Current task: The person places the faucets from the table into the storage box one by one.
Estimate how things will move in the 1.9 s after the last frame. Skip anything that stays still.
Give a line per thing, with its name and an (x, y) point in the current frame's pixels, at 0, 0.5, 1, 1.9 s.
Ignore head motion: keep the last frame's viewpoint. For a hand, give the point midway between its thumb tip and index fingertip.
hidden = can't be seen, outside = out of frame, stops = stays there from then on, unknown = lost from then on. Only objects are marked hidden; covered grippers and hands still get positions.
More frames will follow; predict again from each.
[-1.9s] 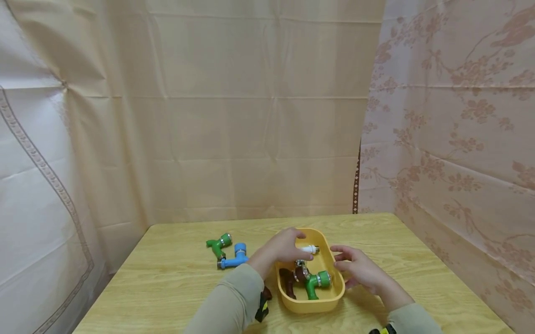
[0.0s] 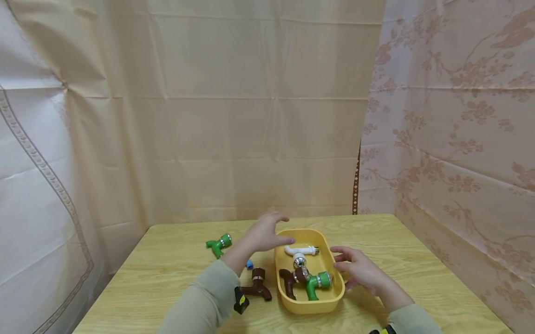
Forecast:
left hand: (293, 229) (282, 225) (271, 223) (253, 223)

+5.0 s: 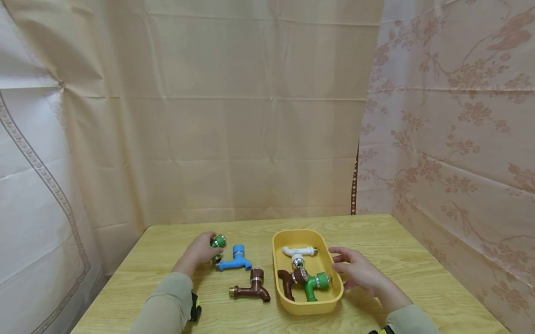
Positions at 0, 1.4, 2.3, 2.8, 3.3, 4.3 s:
left hand: (220, 242) (211, 250) (210, 250) (211, 248) (211, 245) (217, 235)

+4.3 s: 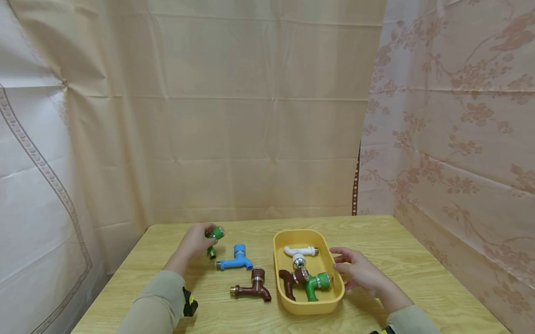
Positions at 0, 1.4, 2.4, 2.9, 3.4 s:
green faucet: (212, 238) (228, 229) (242, 229) (252, 228) (261, 229)
left hand: (219, 235) (236, 226) (250, 226) (260, 227) (270, 227)

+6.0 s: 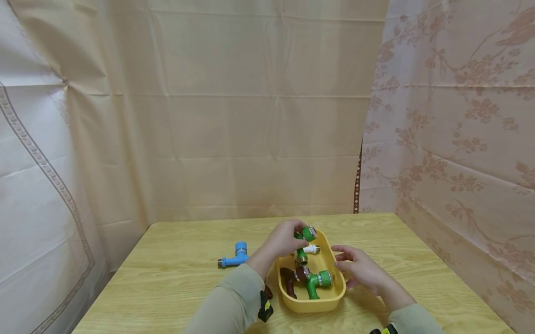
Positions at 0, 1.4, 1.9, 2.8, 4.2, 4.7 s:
green faucet: (303, 238) (312, 255) stops
left hand: (309, 237) (314, 241) (314, 239) (302, 228) (267, 225) (254, 226)

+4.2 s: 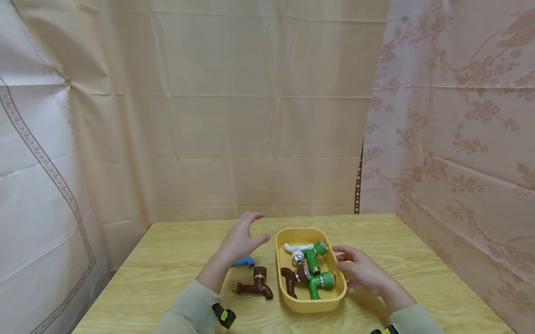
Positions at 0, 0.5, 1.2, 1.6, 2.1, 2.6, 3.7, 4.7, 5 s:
left hand: (268, 225) (255, 226) (243, 233) (240, 240) (238, 249) (238, 256) (233, 265) (235, 262) (237, 258)

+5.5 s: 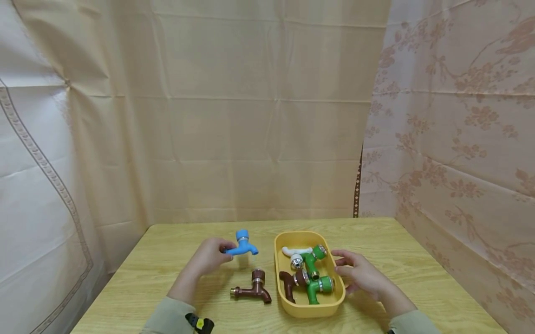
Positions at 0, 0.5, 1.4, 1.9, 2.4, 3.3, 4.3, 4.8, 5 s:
blue faucet: (242, 246) (243, 240) (254, 243) (263, 242) (269, 239) (282, 235) (294, 233) stops
left hand: (236, 254) (236, 248) (247, 250) (255, 250) (262, 246) (275, 243) (289, 240) (292, 243) (293, 243)

